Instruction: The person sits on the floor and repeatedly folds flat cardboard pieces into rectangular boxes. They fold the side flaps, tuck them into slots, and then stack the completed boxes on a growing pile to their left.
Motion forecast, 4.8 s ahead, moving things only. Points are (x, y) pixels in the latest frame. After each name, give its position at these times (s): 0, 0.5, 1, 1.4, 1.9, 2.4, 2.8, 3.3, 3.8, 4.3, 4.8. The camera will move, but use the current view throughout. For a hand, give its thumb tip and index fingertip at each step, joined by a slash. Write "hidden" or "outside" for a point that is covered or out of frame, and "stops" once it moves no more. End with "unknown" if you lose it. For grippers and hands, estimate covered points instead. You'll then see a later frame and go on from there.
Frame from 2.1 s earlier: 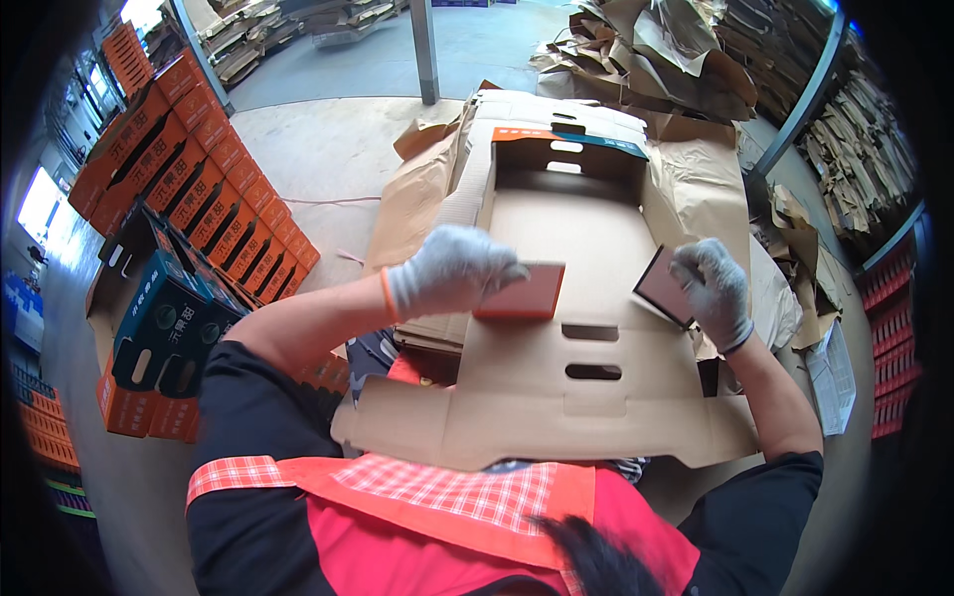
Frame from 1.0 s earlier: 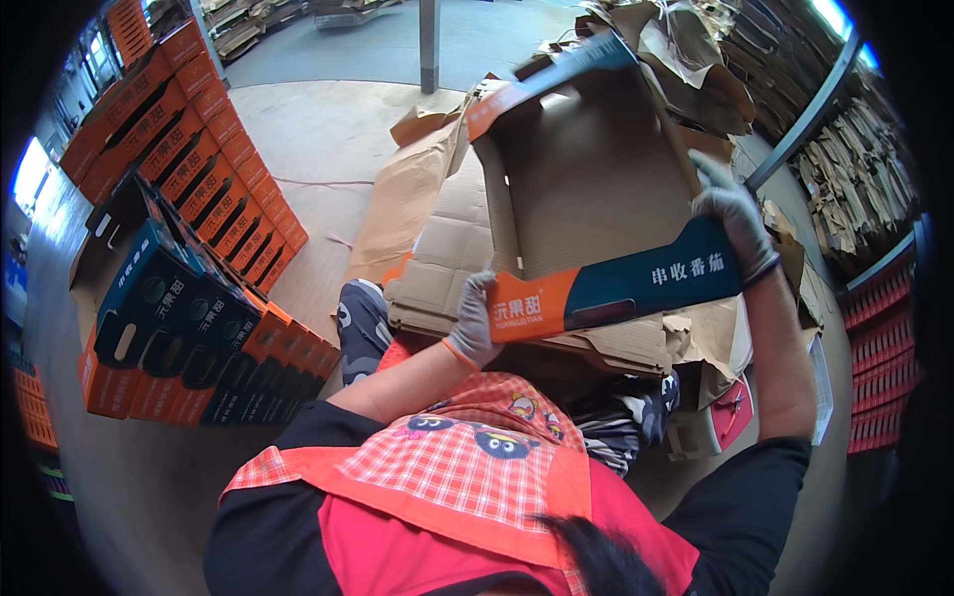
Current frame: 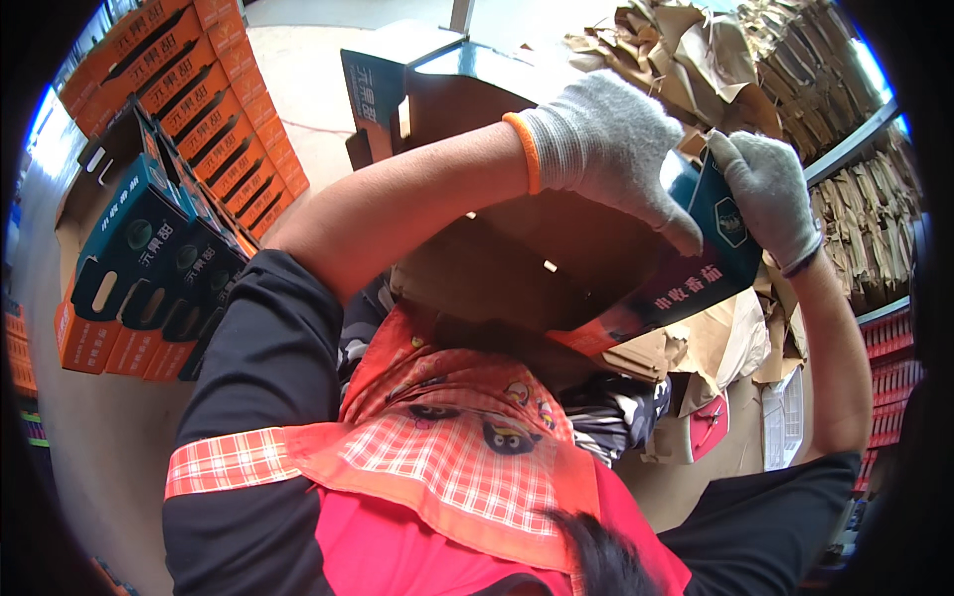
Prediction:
orange and teal cardboard box: (544, 223) (543, 221) (591, 193) (705, 177) (667, 171) (508, 155) (497, 166) (67, 216) (62, 223) (80, 171) (80, 171)
orange and teal cardboard box: (526, 184) (526, 184) (526, 184) (526, 184) (526, 184) (526, 184) (526, 184) (526, 184) (526, 184) (548, 194) (565, 203)
left hand: (679, 256)/(638, 159) (655, 94)/(648, 36) (564, 295)/(604, 179) (746, 323)/(766, 211) (719, 343)/(702, 208) (435, 266)/(433, 213) (141, 263)/(75, 252) (125, 270)/(101, 257) (295, 378)/(286, 337) (475, 163)/(433, 129) (453, 137)/(468, 154)
right hand: (715, 147)/(726, 160) (601, 188)/(600, 109) (605, 266)/(606, 263) (802, 223)/(795, 206) (681, 198)/(695, 200) (545, 284)/(539, 227) (556, 253)/(557, 191) (85, 178)/(48, 139) (118, 248)/(72, 179) (661, 239)/(685, 244) (671, 262)/(680, 261)

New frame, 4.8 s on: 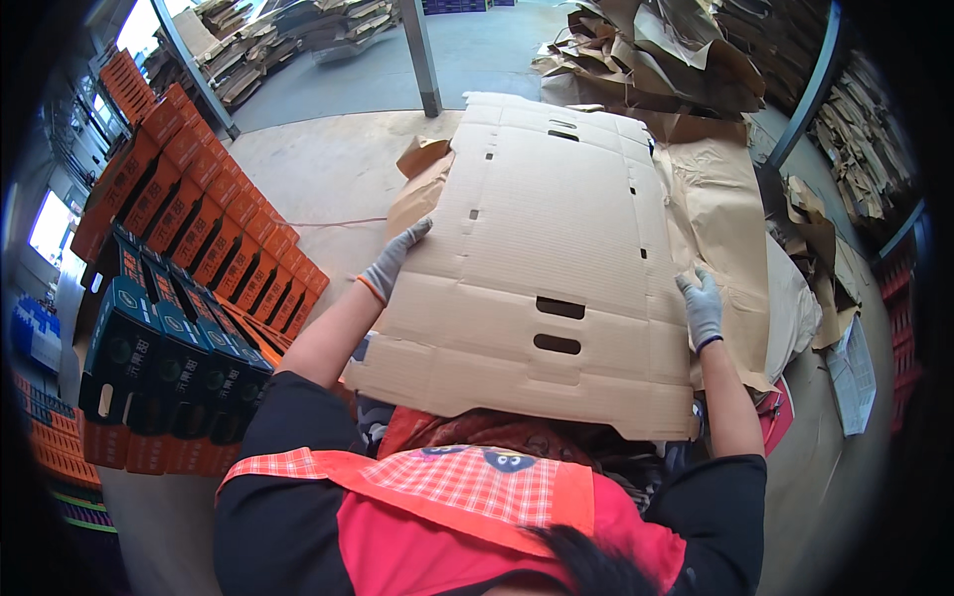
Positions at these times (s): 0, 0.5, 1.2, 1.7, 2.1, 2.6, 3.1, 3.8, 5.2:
orange and teal cardboard box: (544, 253) (547, 279) (521, 333) (541, 294) (568, 273) (456, 290) (479, 279) (462, 312) (540, 196)
left hand: (425, 219)/(446, 229) (524, 268)/(499, 241) (475, 356)/(446, 345) (461, 328)/(475, 306) (466, 305)/(478, 285) (561, 424)/(569, 390) (648, 280)/(585, 188) (483, 209)/(483, 102) (673, 384)/(639, 246)
right hand: (681, 271)/(693, 265) (577, 293)/(596, 259) (649, 355)/(650, 341) (623, 360)/(614, 322) (685, 289)/(674, 253) (517, 176)/(520, 125) (675, 147)/(683, 141) (538, 224)/(525, 141) (492, 274)/(485, 233)

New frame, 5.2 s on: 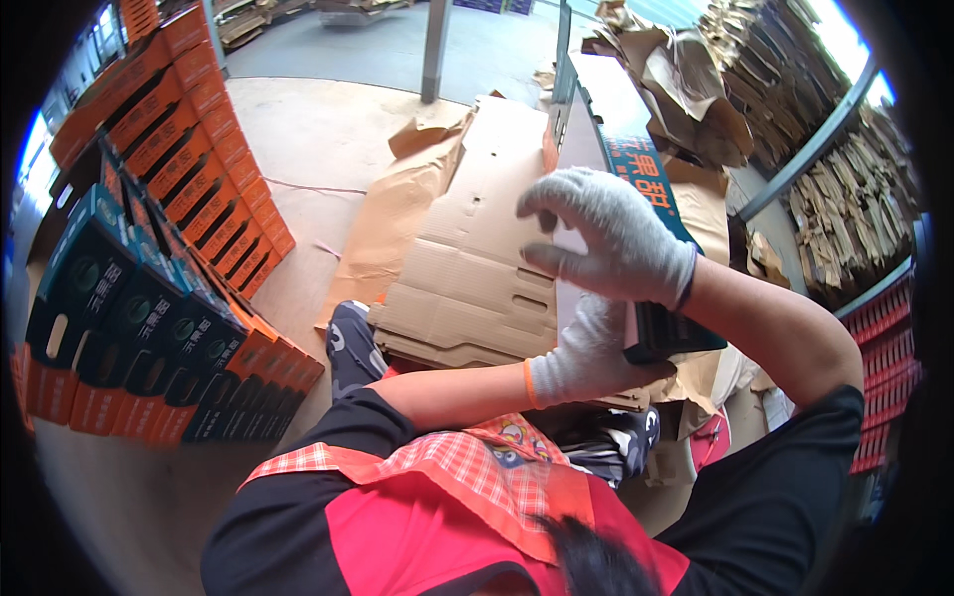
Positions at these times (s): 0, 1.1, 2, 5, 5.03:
orange and teal cardboard box: (619, 201) (550, 285) (548, 275) (636, 219) (636, 221)
left hand: (665, 381)/(650, 262) (471, 311)/(467, 301) (456, 276)/(449, 245) (696, 379)/(661, 243) (696, 378)/(662, 244)
right hand: (541, 260)/(542, 221) (595, 370)/(607, 324) (615, 318)/(630, 290) (669, 255)/(684, 251) (660, 252)/(673, 247)

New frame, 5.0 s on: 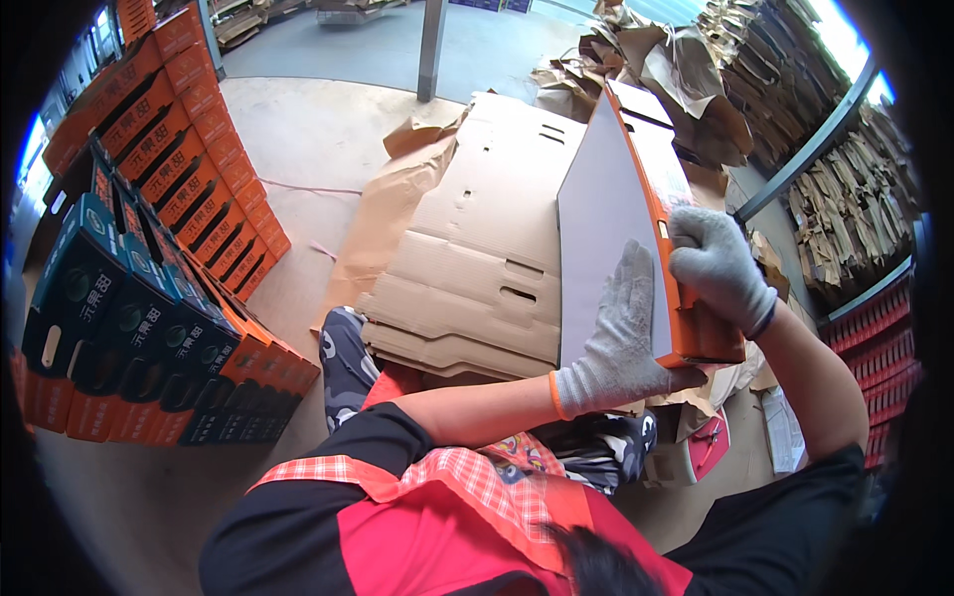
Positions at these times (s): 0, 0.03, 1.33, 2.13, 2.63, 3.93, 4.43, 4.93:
orange and teal cardboard box: (67, 261) (67, 261) (67, 261) (67, 261) (104, 338) (183, 205) (173, 113) (173, 113)
orange and teal cardboard box: (634, 223) (634, 226) (386, 59) (108, 203) (47, 264) (163, 152) (154, 67) (154, 67)
stack of orange and teal boxes: (164, 343) (164, 343) (164, 343) (164, 343) (143, 352) (195, 230) (141, 236) (141, 236)
left hand: (694, 388)/(660, 248) (693, 387)/(660, 249) (68, 293)/(37, 275) (115, 495)/(75, 458) (197, 462)/(222, 452) (243, 397)/(243, 384) (297, 443)/(299, 442) (329, 423)/(329, 419)
right hand: (667, 261)/(683, 257) (658, 258)/(671, 252) (375, 148)/(337, 75) unknown

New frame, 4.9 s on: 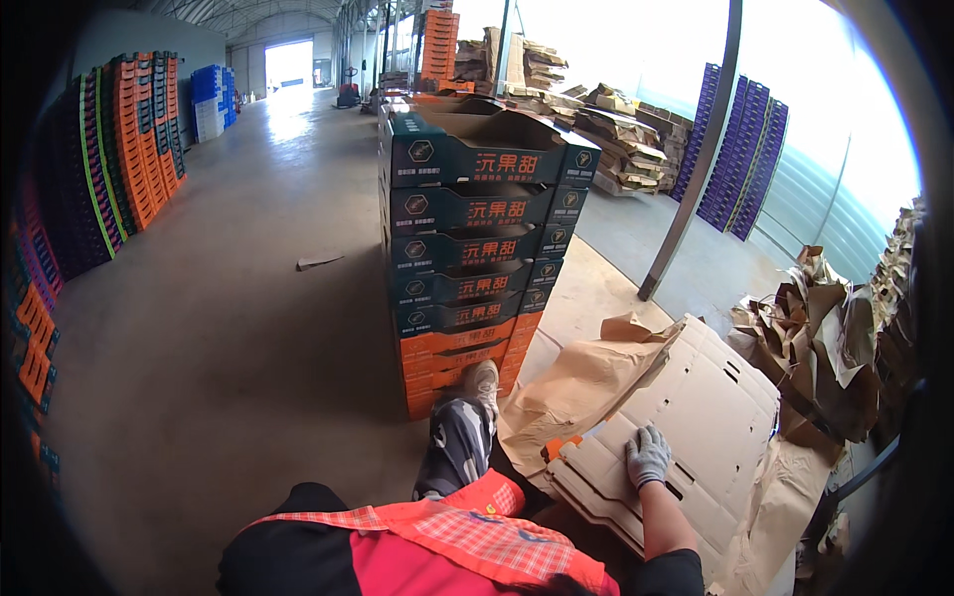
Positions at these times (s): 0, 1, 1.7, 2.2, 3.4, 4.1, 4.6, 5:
orange and teal cardboard box: (678, 432) (678, 432) (682, 449) (673, 469) (663, 495) (745, 441) (682, 422) (682, 433)
left hand: (418, 488)/(417, 485) (436, 445)/(434, 435) (632, 403)/(610, 394) (625, 419)/(624, 411) (563, 508)/(559, 504) (637, 504)/(656, 504) (732, 484)/(753, 418) (743, 485)/(749, 431)
right hand: (628, 444)/(642, 430) (652, 468)/(657, 459) (721, 505)/(738, 518) (703, 520)/(716, 511) outside/(657, 591) (797, 468)/(811, 411) (764, 410)/(781, 391) (785, 419)/(789, 434)

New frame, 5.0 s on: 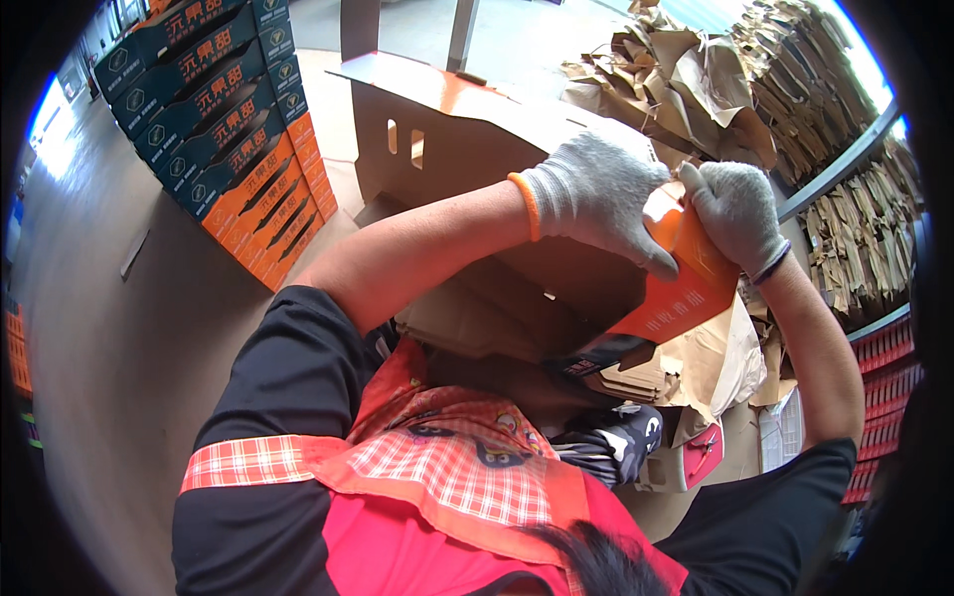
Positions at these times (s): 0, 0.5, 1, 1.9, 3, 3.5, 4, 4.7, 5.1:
orange and teal cardboard box: (537, 223) (528, 239) (570, 212) (648, 187) (546, 296) (577, 292) (549, 292) (629, 212) (542, 231)
left hand: (659, 275)/(637, 197) (620, 163)/(631, 119) (564, 335)/(608, 236) (678, 367)/(670, 249) (420, 317)/(469, 292) (481, 325)/(477, 302) (403, 372)/(438, 367) (530, 333)/(543, 327) (609, 377)/(630, 274)
right hand: (685, 173)/(697, 192) (602, 205)/(603, 147) (598, 295)/(599, 291) (633, 236)/(629, 212) (623, 362)/(606, 330) (638, 311)/(650, 295) (611, 403)/(614, 342) (718, 250)/(709, 176) (673, 138)/(678, 117)

